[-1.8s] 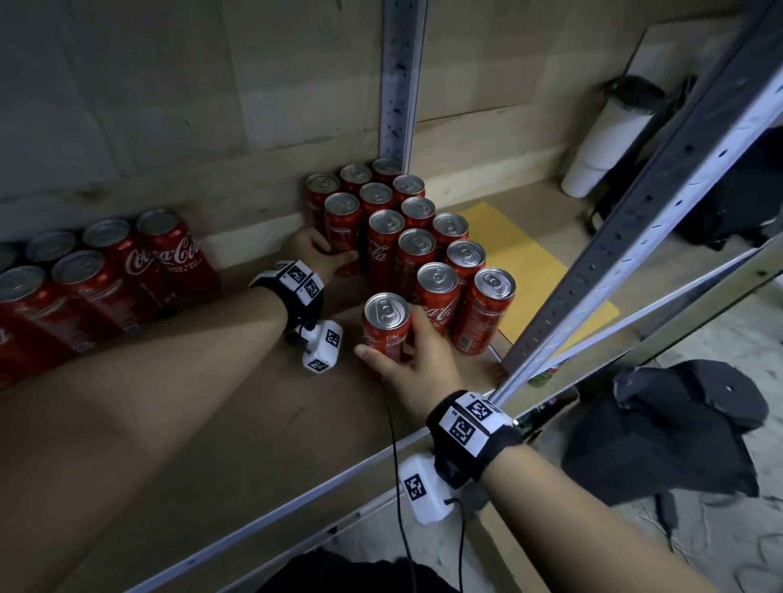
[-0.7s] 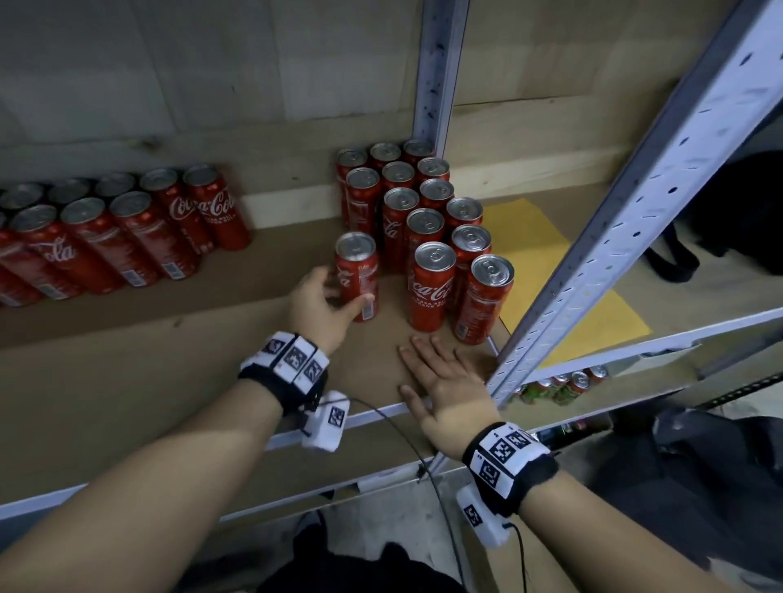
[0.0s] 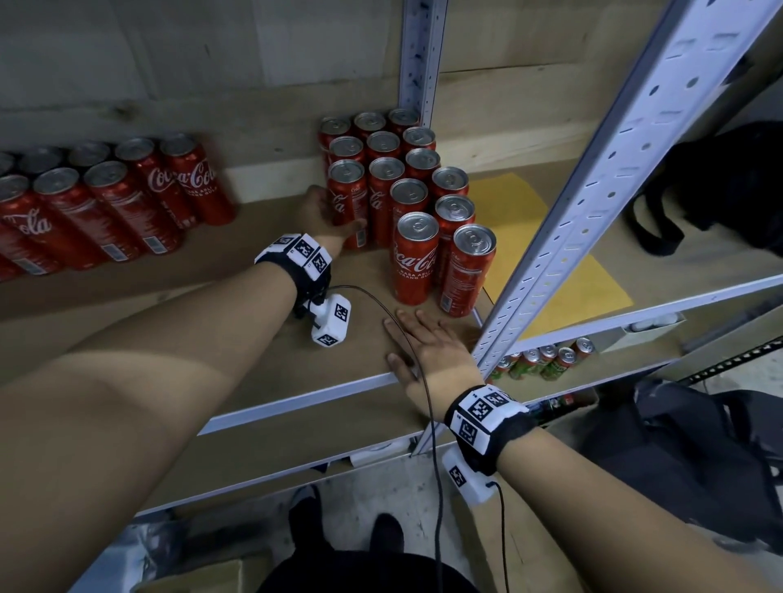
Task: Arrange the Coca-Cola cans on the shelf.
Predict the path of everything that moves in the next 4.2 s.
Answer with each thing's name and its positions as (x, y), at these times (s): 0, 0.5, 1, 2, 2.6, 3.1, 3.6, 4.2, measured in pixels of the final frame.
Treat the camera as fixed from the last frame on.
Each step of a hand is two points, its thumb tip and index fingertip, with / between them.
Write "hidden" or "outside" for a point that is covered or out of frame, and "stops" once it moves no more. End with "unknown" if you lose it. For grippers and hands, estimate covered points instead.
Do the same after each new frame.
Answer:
red Coca-Cola can: (198, 180) (198, 180) (198, 180) (195, 175) (254, 202) (294, 222) (356, 282) (418, 319)
red Coca-Cola can: (133, 209) (133, 209) (133, 209) (126, 197) (147, 198) (155, 201) (217, 255) (344, 266)
left hand: (365, 226)/(337, 205) (331, 281)/(302, 259) (187, 356)/(158, 333) (140, 216)/(139, 216) (177, 211)/(122, 219) (177, 205)/(136, 208) (244, 264)/(244, 254) (374, 272)/(354, 242)
right hand: (391, 352)/(389, 314) (391, 345)/(390, 306) (262, 327)/(272, 302) (166, 184)/(207, 160) (220, 194)/(242, 193) (261, 217)/(277, 212) (321, 282)/(342, 272) (372, 318)/(412, 287)

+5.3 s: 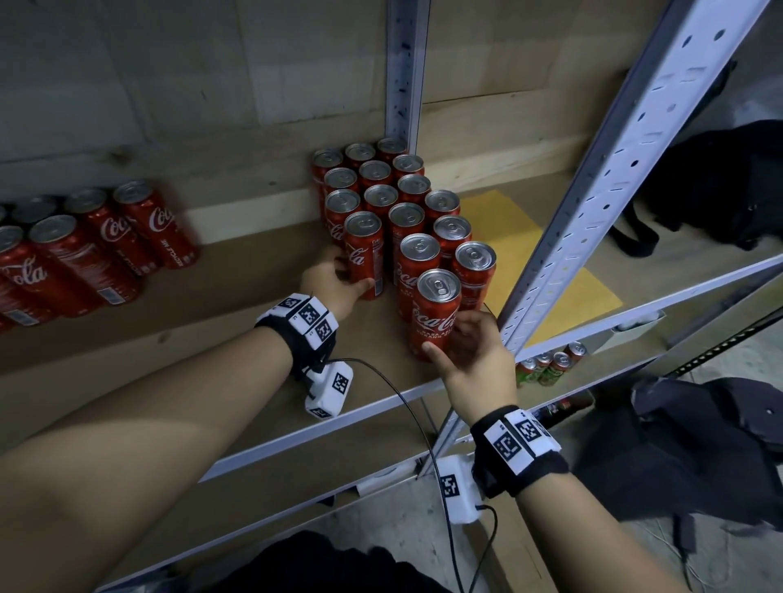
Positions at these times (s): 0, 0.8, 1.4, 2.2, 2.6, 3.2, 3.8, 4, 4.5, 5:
red Coca-Cola can: (157, 224) (157, 224) (157, 224) (157, 224) (151, 224) (220, 258) (354, 321) (364, 327) (378, 331) (377, 330)
red Coca-Cola can: (86, 260) (86, 260) (86, 260) (77, 258) (97, 255) (101, 272) (306, 268) (329, 268) (357, 273) (368, 273)
left hand: (372, 281)/(348, 258) (367, 319)/(354, 282) (240, 373)/(224, 348) (109, 289)/(72, 267) (111, 271)/(73, 278) (117, 267)/(88, 252) (327, 282)/(310, 250) (347, 285)/(329, 248) (362, 305)/(350, 270) (365, 315)/(364, 273)
right hand: (429, 348)/(456, 319) (432, 360)/(447, 345) (288, 370)/(295, 355) (132, 241)/(173, 216) (124, 230)/(164, 200) (193, 250)/(215, 225) (324, 317)/(358, 284) (333, 325)/(372, 288) (363, 366)/(394, 318) (403, 354)/(433, 337)

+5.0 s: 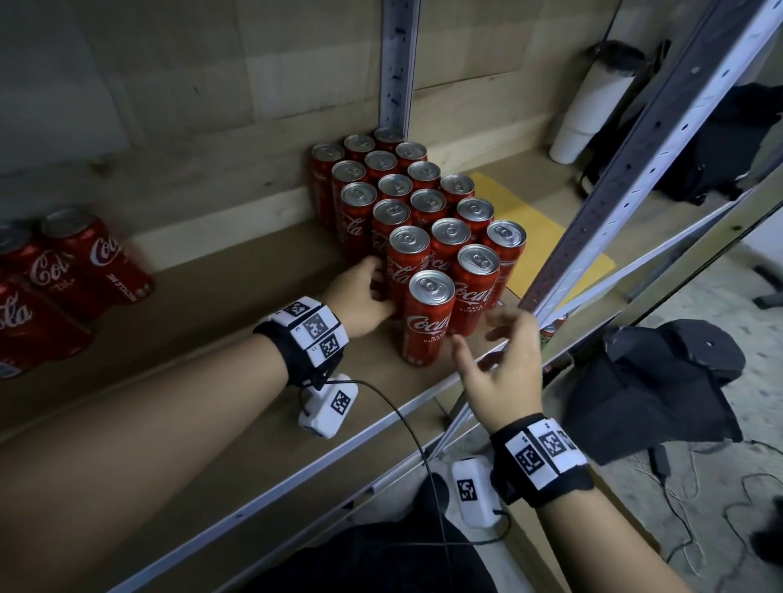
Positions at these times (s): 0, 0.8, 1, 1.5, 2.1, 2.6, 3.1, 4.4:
red Coca-Cola can: (427, 318) (431, 296) stops
red Coca-Cola can: (98, 256) (98, 256) (98, 256) (98, 256) (98, 256) (98, 256) (99, 258) (320, 265)
red Coca-Cola can: (31, 318) (31, 318) (31, 318) (31, 318) (31, 318) (31, 318) (14, 302) (271, 211)
left hand: (400, 306)/(388, 265) (436, 324)/(387, 258) (410, 322)/(373, 265) (278, 384)/(252, 334) (51, 409)/(1, 385) (32, 368)/(18, 371) (51, 310)/(1, 328) (296, 224)/(272, 206)
right hand: (457, 337)/(487, 316) (473, 299)/(514, 259) (471, 340)/(483, 302) (354, 374)/(352, 339) (174, 361)/(183, 317) (100, 291)/(121, 255) (63, 272)/(103, 242) (297, 290)/(327, 249)

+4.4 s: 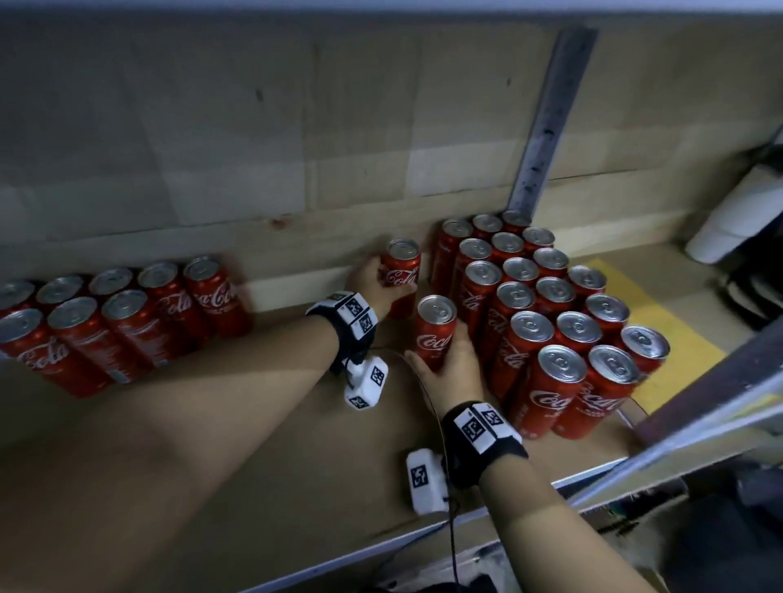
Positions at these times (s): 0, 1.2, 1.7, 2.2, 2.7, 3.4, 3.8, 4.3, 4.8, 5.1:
red Coca-Cola can: (433, 333) (427, 316) (428, 306) (430, 284) (435, 280) (439, 279) stops
red Coca-Cola can: (400, 276) (419, 254) stops
left hand: (417, 290)/(398, 270) (408, 324)/(406, 292) (442, 328)/(425, 288) (444, 303)/(420, 262) (459, 309)/(414, 265) (443, 311)/(413, 263) (389, 338)/(359, 296) (186, 394)/(158, 363) (166, 357)/(132, 346) (166, 343)/(125, 348)
right hand: (407, 352)/(441, 318) (416, 345)/(443, 327) (433, 421)/(444, 368) (433, 430)/(442, 380) (438, 426)/(441, 381) (434, 417)/(430, 379) (415, 379)/(426, 367) (302, 351)/(313, 304) (210, 322)/(246, 283) (188, 311)/(225, 280)

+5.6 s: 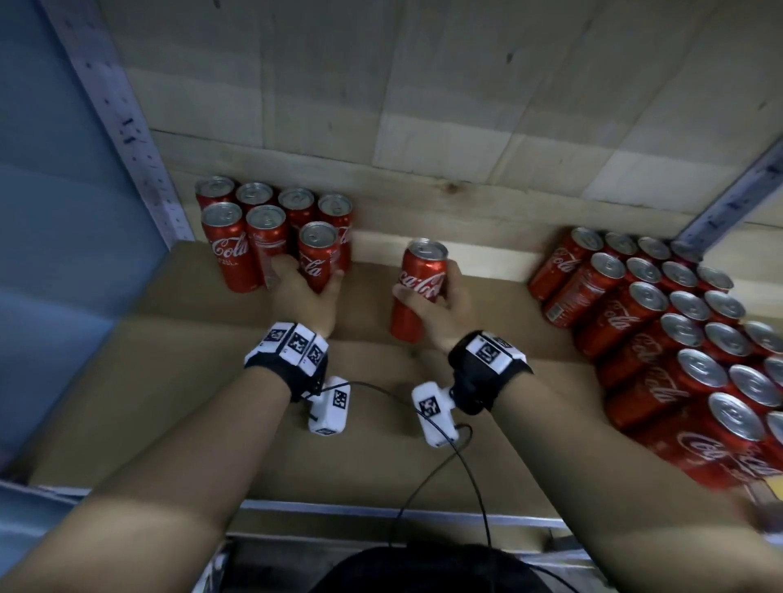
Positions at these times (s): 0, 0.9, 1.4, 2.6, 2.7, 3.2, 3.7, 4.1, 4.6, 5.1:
red Coca-Cola can: (418, 289) (602, 369) (611, 352) (617, 353) (621, 352) (628, 342) stops
red Coca-Cola can: (319, 256) (530, 321) (559, 305) (588, 314) stops
red Coca-Cola can: (338, 223) (338, 223) (338, 223) (338, 223) (338, 223) (338, 223) (338, 223) (338, 223) (332, 230) (345, 242)
left hand: (338, 270)/(298, 264) (569, 329)/(542, 298) (589, 328)/(574, 298) (602, 393)/(571, 324) (602, 390)/(575, 326) (450, 395)/(418, 347) (289, 375)/(251, 333) (281, 315)/(251, 293) (299, 262)/(254, 259) (304, 259)/(268, 243)
right hand: (396, 291)/(414, 275) (572, 357)/(601, 338) (576, 348)/(622, 328) (557, 470)/(565, 407) (556, 470)/(566, 406) (528, 412)/(532, 382) (416, 347)/(424, 302) (339, 281)/(359, 239) (314, 250)/(348, 232) (322, 249)/(352, 233)

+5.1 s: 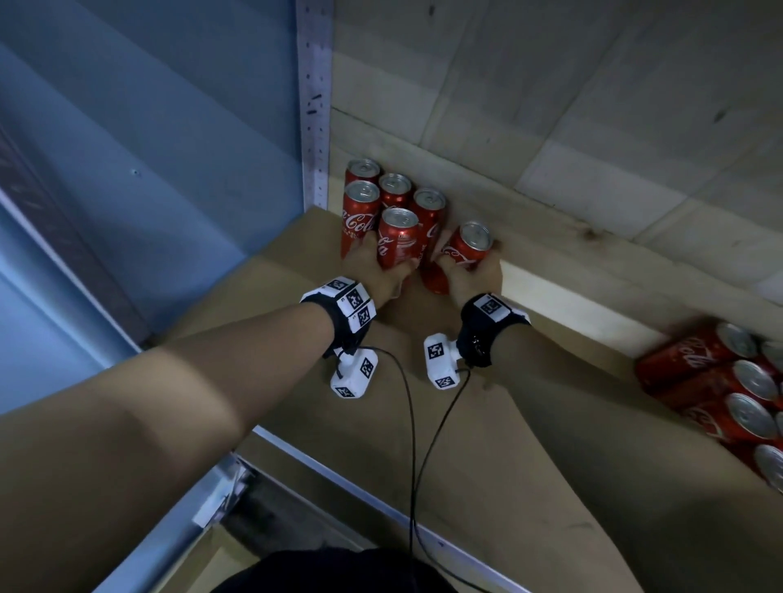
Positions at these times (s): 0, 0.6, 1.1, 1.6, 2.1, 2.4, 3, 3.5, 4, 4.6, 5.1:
red Coca-Cola can: (459, 256) (579, 378) (743, 576) outside outside outside outside outside outside outside hidden
red Coca-Cola can: (396, 240) (461, 310) (631, 437) (726, 531) (732, 541) (733, 542) (737, 527) (738, 522) (727, 516) (727, 516) hidden
left hand: (419, 260)/(391, 234) (482, 335)/(480, 308) (669, 473)/(642, 423) (747, 585)/(740, 513) outside/(686, 510) outside/(686, 507) outside/(688, 509) outside/(697, 508) (540, 561)/(527, 477) (395, 418)/(375, 363) (335, 282)/(310, 238)
right hand: (436, 255)/(468, 249) (549, 365)/(558, 357) (692, 534)/(741, 541) outside outside outside outside outside outside (486, 435)/(497, 393) (410, 298)/(437, 257)

